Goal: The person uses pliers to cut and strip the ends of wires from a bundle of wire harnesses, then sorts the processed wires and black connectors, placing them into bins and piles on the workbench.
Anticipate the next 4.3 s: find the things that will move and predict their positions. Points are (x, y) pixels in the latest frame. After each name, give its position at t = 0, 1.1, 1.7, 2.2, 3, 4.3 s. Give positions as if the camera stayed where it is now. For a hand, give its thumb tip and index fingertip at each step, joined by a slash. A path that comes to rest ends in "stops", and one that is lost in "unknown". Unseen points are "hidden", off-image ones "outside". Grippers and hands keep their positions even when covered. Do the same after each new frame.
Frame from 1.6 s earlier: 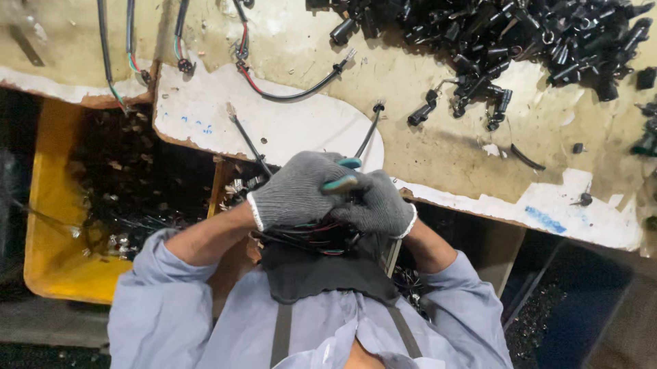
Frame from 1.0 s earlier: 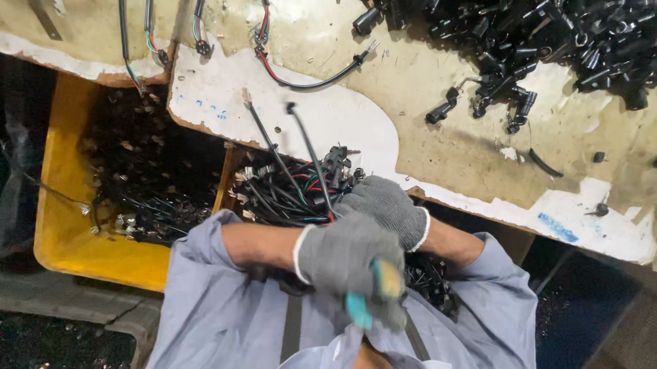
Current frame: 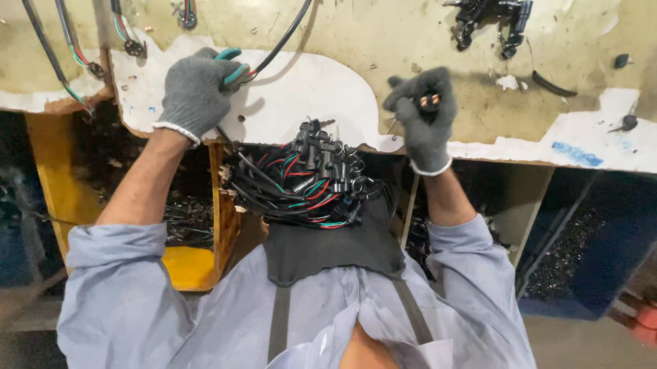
teal-handled pliers: (232, 68) hidden hidden hidden (206, 9) (206, 9)
bundle of wire harnesses: (298, 182) (298, 182) (298, 182) (298, 182) (298, 182) (298, 208)
curved black cable with red wire: (429, 103) (291, 148) (228, 117) (330, 84) (295, 177) hidden
left hand: (247, 70)/(246, 63) (309, 238)/(316, 229) (348, 246)/(353, 240) outside (279, 177)/(292, 156) (328, 239)/(310, 205)
right hand: (402, 99)/(412, 85) (279, 211)/(291, 193) (261, 206)/(273, 186) (350, 124)/(348, 113) (371, 212)/(369, 196) (255, 169)/(269, 151)

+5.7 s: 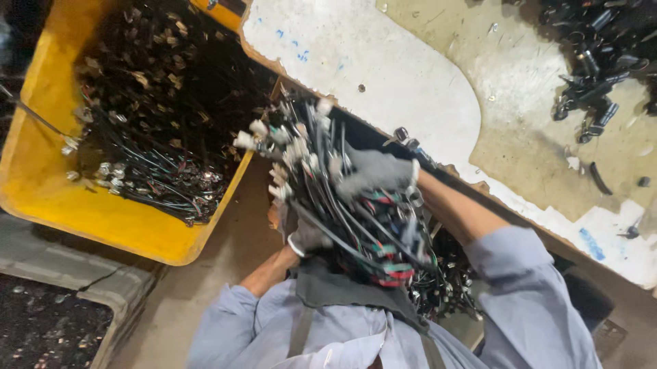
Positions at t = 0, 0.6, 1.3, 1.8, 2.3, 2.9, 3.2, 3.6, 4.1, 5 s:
bundle of wire harnesses: (344, 200) (367, 253) (511, 330) (462, 344) (466, 248) (469, 257) (483, 264) (476, 257) (470, 253) hidden
left hand: (352, 220)/(352, 189) (347, 326)/(377, 282) outside (472, 352)/(470, 334) (421, 273)/(419, 264) (446, 261)/(453, 256) (469, 256)/(474, 256) (468, 259)/(473, 261) (465, 242)/(471, 231) (456, 241)/(454, 236)
right hand: (324, 198)/(319, 159) (399, 353)/(370, 253) (438, 311)/(423, 244) (498, 338)/(475, 316) (491, 261)/(461, 250) (474, 238)/(448, 230) (467, 256)/(440, 253) (485, 268)/(476, 274) (425, 249)/(436, 250) (414, 231)/(417, 229)

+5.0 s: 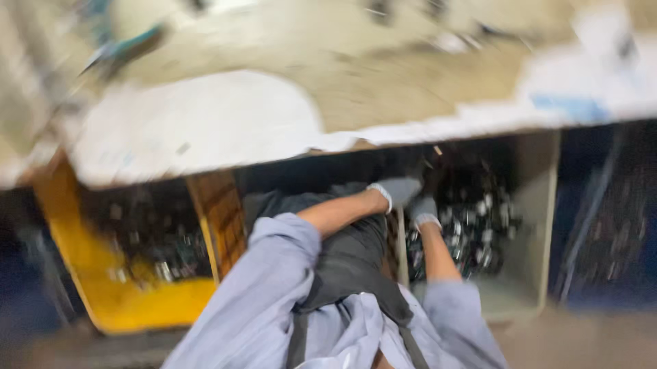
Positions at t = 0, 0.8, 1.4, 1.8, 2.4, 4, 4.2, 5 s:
teal-handled pliers: (115, 51) (115, 51) (238, 74) (211, 56) stops
black cable with white plug: hidden outside outside outside outside (237, 33) outside (299, 70)
black cable with white plug: hidden outside outside outside outside hidden outside (292, 48)
left hand: (429, 188)/(428, 181) (21, 30)/outside outside outside outside outside outside outside
right hand: (399, 193)/(406, 187) (52, 68)/(1, 46) (187, 64)/(179, 42) unknown

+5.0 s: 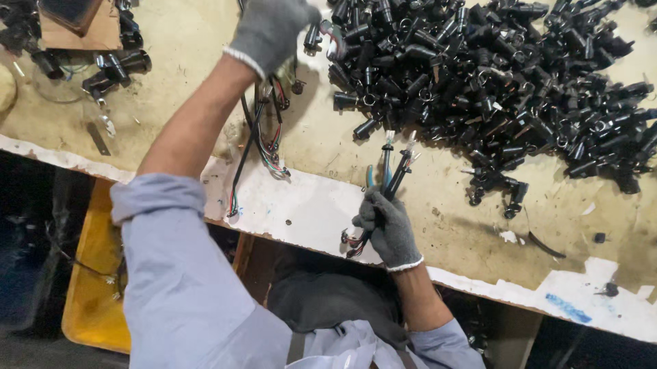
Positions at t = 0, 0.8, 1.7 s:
black cable with green wire end: (243, 164) (191, 122) hidden
black cable with round terminal: (255, 128) (189, 167) (273, 207)
black cable with white plug: (388, 195) (338, 104) (347, 123)
black cable with white plug: (386, 174) hidden (336, 117)
left hand: (300, 12)/(327, 14) (233, 82)/(222, 67) (287, 64)/(281, 61)
right hand: (376, 190)/(367, 191) (270, 63)/(292, 55) (321, 127)/(324, 113)

